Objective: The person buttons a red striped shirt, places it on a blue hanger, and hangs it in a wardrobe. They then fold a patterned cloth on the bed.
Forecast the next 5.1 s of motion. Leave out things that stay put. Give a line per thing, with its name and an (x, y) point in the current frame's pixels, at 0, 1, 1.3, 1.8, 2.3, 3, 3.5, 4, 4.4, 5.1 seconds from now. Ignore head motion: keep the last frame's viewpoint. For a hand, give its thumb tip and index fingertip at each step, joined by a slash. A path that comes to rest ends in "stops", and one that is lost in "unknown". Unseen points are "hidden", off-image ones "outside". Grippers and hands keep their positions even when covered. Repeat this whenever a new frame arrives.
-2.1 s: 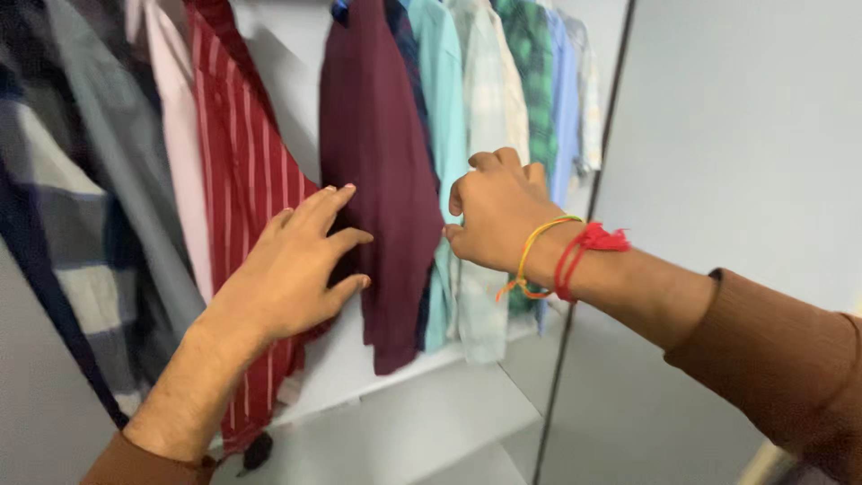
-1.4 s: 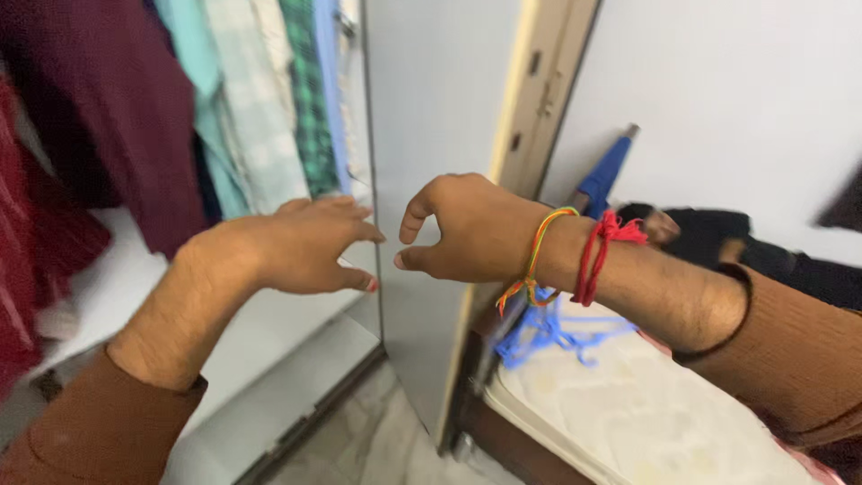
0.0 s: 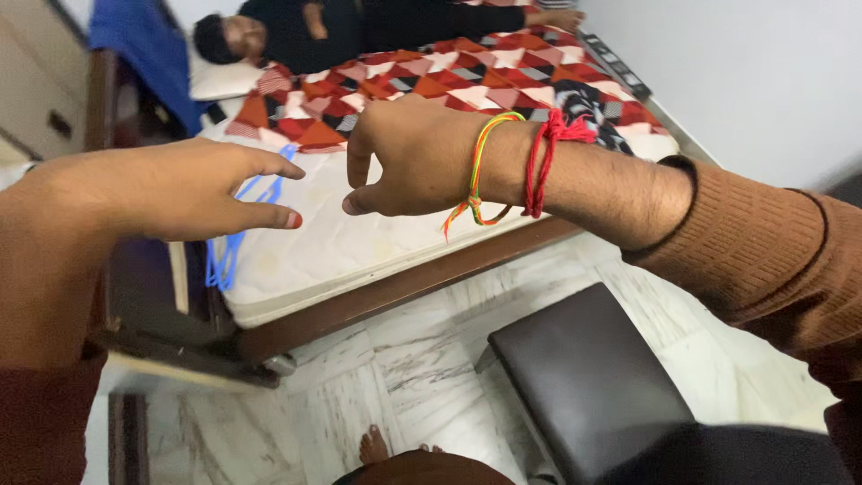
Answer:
left hand: (303, 225)/(299, 172) (458, 233)/(470, 200) (478, 221)/(489, 192) (523, 198)/(529, 174) (541, 184)/(546, 166) (555, 144)/(559, 135) (543, 129)/(548, 121) (537, 119)/(543, 110) (559, 107)/(559, 98) (581, 137)/(572, 130)
right hand: (356, 212)/(371, 187) (524, 251)/(539, 242) (567, 239)/(577, 234) (626, 216)/(635, 215) (640, 199)/(643, 200) (640, 167)/(638, 172) (641, 149)/(643, 154) (655, 122)/(656, 128) (690, 113)/(689, 117) (693, 124)/(692, 131)

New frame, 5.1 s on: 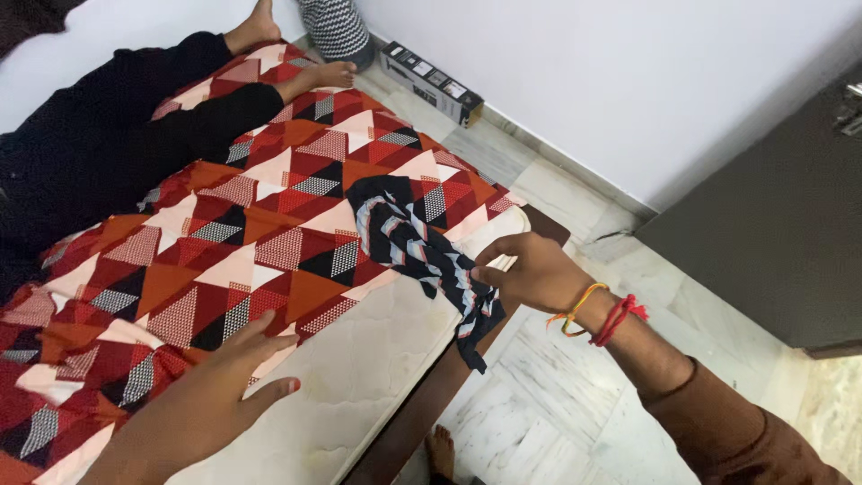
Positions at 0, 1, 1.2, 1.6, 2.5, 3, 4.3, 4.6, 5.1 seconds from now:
black cloth with blue and pink stripes: (422, 252) (422, 252) (422, 252) (422, 252) (422, 252) (422, 252) (400, 231) (396, 258) (393, 333)
left hand: (298, 385)/(296, 340) (261, 434)/(265, 375) (253, 438)/(258, 377) (247, 431)/(258, 374) (341, 345)/(325, 344) (380, 317)/(365, 321) (415, 281)/(408, 291) (374, 347)/(367, 352) (311, 468)/(301, 475)
right hand: (479, 278)/(485, 272) (462, 315)/(467, 300) (447, 322)/(456, 308) (448, 324)/(457, 312) (450, 260)/(451, 259) (456, 263)/(458, 259) (439, 289)/(438, 280) (434, 294)/(434, 287) (406, 325)/(403, 314)

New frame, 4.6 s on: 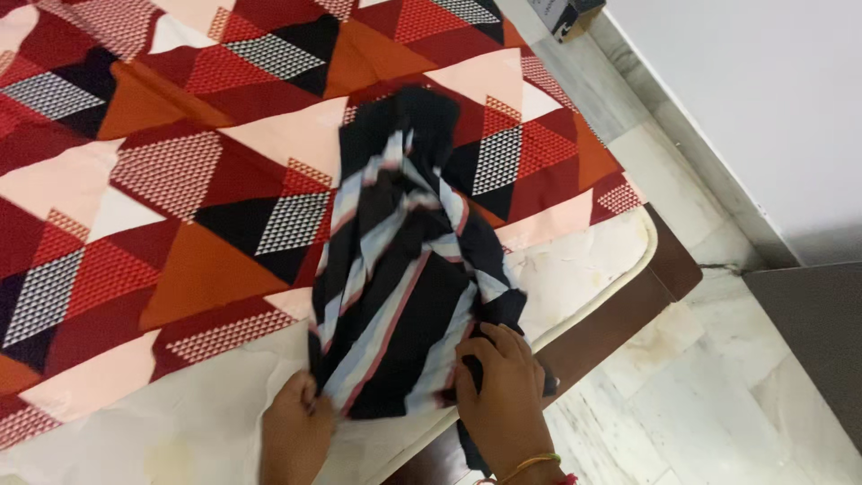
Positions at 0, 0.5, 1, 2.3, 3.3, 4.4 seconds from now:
black cloth with blue and pink stripes: (408, 269) (366, 383) (235, 465) outside stops
left hand: (324, 398)/(309, 405) outside outside outside/(221, 481) outside/(123, 482) outside/(131, 478)
right hand: (458, 365)/(462, 350) (387, 403)/(388, 382) (288, 427)/(301, 373) (317, 426)/(324, 366) (257, 417)/(252, 370) (261, 414)/(254, 370)

